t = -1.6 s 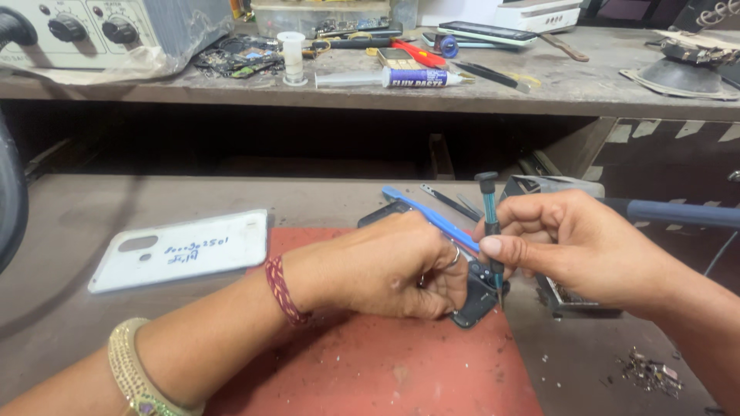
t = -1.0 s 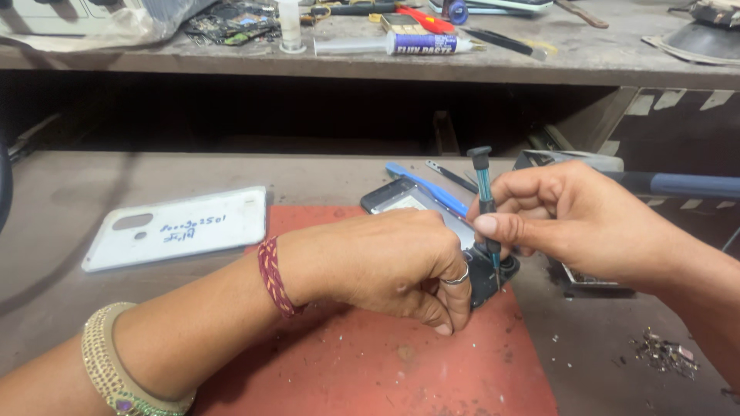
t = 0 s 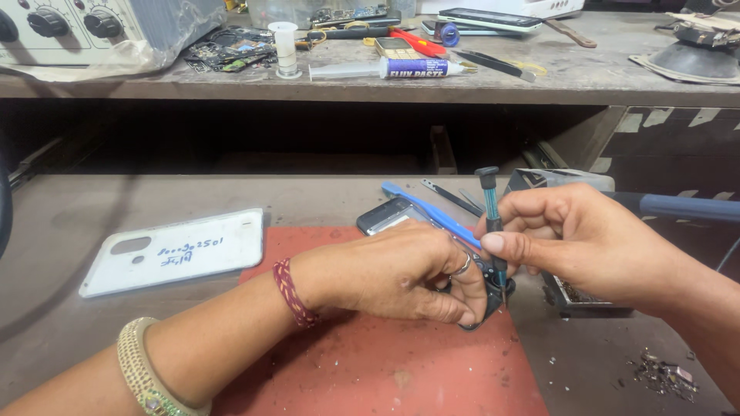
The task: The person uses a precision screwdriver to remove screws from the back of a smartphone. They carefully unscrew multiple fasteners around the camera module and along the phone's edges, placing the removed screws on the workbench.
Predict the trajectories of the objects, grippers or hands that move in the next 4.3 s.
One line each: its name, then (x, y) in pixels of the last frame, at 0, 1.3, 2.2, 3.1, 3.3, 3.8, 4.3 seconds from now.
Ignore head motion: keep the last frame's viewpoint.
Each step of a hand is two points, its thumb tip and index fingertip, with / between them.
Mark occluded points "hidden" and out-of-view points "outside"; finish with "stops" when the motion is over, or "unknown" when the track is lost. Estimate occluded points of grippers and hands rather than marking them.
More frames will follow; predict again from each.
left hand: (464, 327)/(468, 322) (457, 325)/(462, 323) (454, 321)/(462, 317) (444, 334)/(446, 343) (453, 333)/(454, 340) (454, 317)/(456, 321) (454, 321)/(452, 324)

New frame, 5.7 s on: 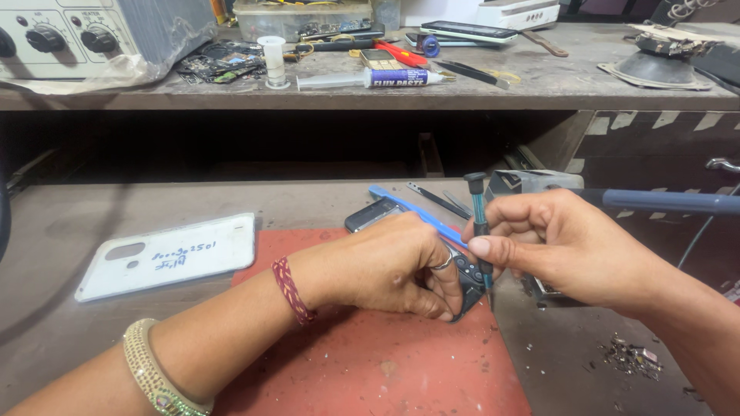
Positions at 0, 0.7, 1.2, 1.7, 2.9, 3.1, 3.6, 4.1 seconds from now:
teal and black precision screwdriver: (481, 231) (471, 235) (469, 236) (464, 242) (467, 255) (468, 259) stops
left hand: (436, 317)/(446, 311) (437, 320)/(449, 311) (434, 318)/(456, 298) (429, 313)/(445, 293) (433, 316)/(448, 293) (431, 315)/(449, 293) (431, 297)/(449, 277) (481, 224)/(501, 187)
right hand: (475, 246)/(482, 258) (461, 246)/(464, 260) (463, 250)/(457, 253) (460, 258)/(440, 257) (463, 280)/(452, 268) (471, 283)/(465, 269) (475, 288)/(456, 275) (468, 290)/(460, 269)

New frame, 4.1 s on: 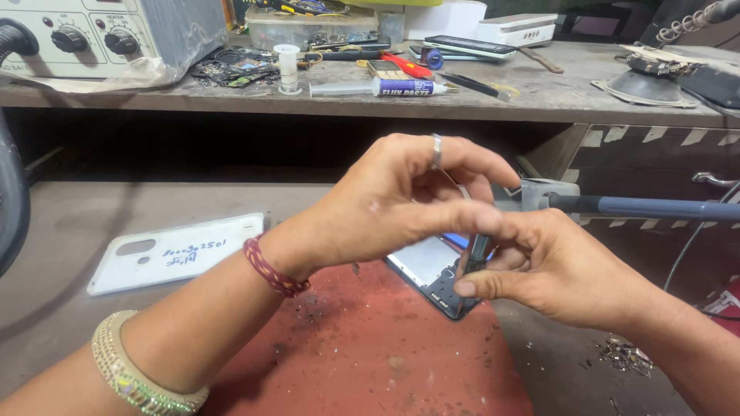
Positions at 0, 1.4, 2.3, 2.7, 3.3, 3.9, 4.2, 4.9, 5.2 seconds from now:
teal and black precision screwdriver: (478, 257) (470, 261) (473, 258) (472, 266) (471, 261) (469, 262) (468, 263) (463, 259) (473, 260)
left hand: (488, 222)/(508, 188) (476, 239)/(503, 239) (503, 246)/(508, 204) (492, 248)/(515, 239) (486, 246)/(499, 229) (483, 248)/(494, 232) (453, 244)/(493, 244) (463, 241)/(490, 234) (479, 238)/(494, 217)
right hand: (470, 289)/(463, 269) (471, 289)/(459, 278) (475, 287)/(463, 269) (489, 287)/(471, 279) (481, 283)/(461, 272) (479, 295)/(462, 274) (480, 282)/(460, 269) (474, 281)/(452, 278) (472, 290)/(461, 268)

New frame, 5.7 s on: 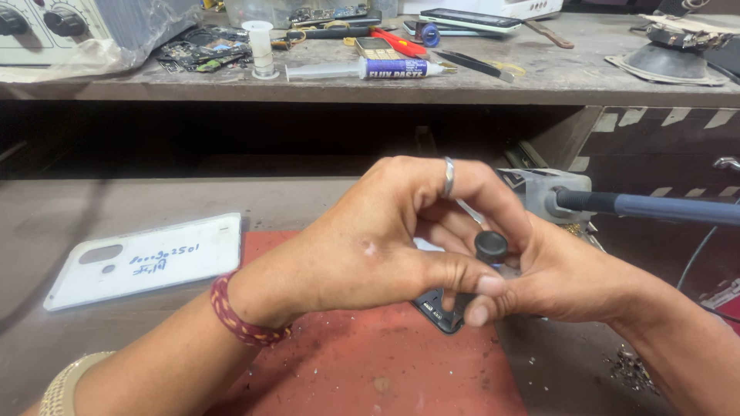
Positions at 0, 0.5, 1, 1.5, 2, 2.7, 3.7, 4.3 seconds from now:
teal and black precision screwdriver: (476, 281) (473, 280) (468, 283) (469, 275) (474, 275) (471, 273) (468, 280) (461, 281)
left hand: (495, 284)/(507, 251) (490, 274)/(528, 257) (483, 273)/(513, 264) (488, 263)/(497, 231) (506, 277)/(508, 238) (481, 275)/(492, 227) (454, 241)/(476, 234) (480, 286)/(487, 248)
right hand: (474, 317)/(443, 202) (476, 311)/(442, 257) (491, 311)/(455, 293) (466, 312)/(448, 264) (468, 319)/(435, 244) (466, 311)/(458, 288) (482, 300)/(463, 288) (471, 307)/(456, 291)

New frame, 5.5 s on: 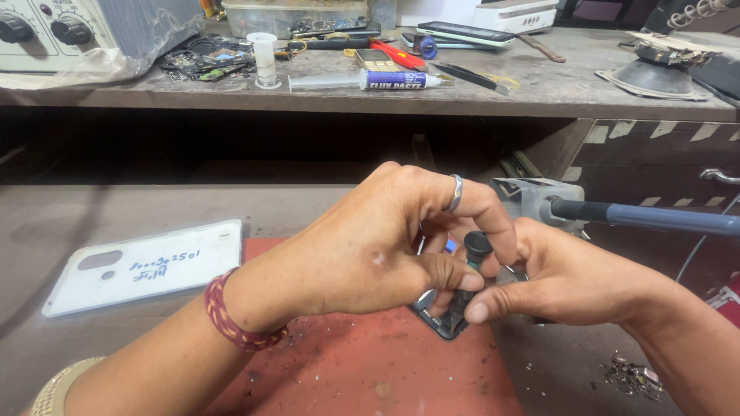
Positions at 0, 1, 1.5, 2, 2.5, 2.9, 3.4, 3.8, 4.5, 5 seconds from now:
teal and black precision screwdriver: (465, 283) (464, 279) (477, 227) (484, 215) (477, 216) (470, 221) (449, 203) (375, 224) (335, 239) (348, 236)
left hand: (442, 275)/(499, 259) (465, 283)/(503, 255) (472, 258)/(502, 143) (447, 282)/(453, 249) (430, 329)/(461, 275) (428, 330)/(464, 275) (380, 292)/(392, 260) (311, 310)/(322, 294) (260, 350)/(279, 331) (266, 344)/(284, 329)
right hand: (475, 323)/(455, 295) (453, 340)/(427, 224) (489, 252)/(474, 255) (482, 227)/(476, 229) (473, 229)/(474, 236) (468, 232)/(466, 241) (446, 211)/(436, 218) (372, 242)/(363, 238) (331, 252)/(320, 250) (345, 250)/(331, 246)

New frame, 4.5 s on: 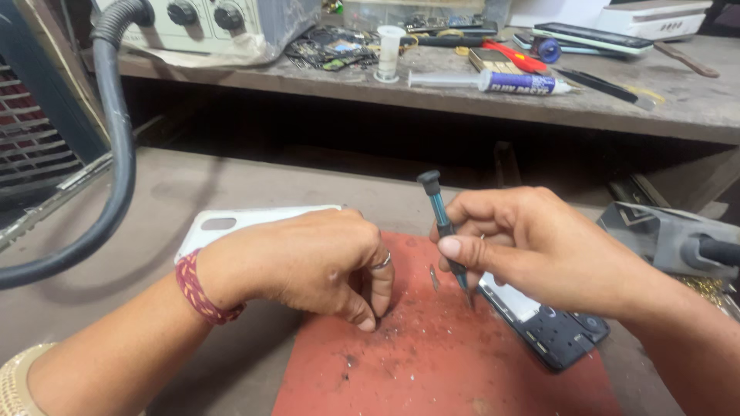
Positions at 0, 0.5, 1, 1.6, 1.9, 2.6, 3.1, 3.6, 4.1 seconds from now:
teal and black precision screwdriver: (447, 235) (462, 233) (465, 235) (549, 222) (620, 221) (630, 226) (598, 225) (611, 223) (622, 234)
black smartphone with its back cover off: (523, 300) (523, 300) (523, 300) (523, 300) (523, 300) (537, 285) stops
left hand: (363, 329)/(380, 314) (367, 324)/(384, 313) (374, 319)/(383, 308) (491, 298)/(491, 285) (573, 304)/(576, 303) (583, 306)/(591, 308) (570, 314)/(568, 309) (583, 324)/(574, 324) (603, 327)/(589, 323)
right hand: (443, 247)/(429, 243) (458, 247)/(440, 241) (460, 252)/(454, 255) (547, 242)/(537, 239) (609, 232)/(613, 242) (624, 240)/(614, 244) (598, 241)/(591, 244) (596, 232)/(587, 236) (617, 246)/(610, 250)

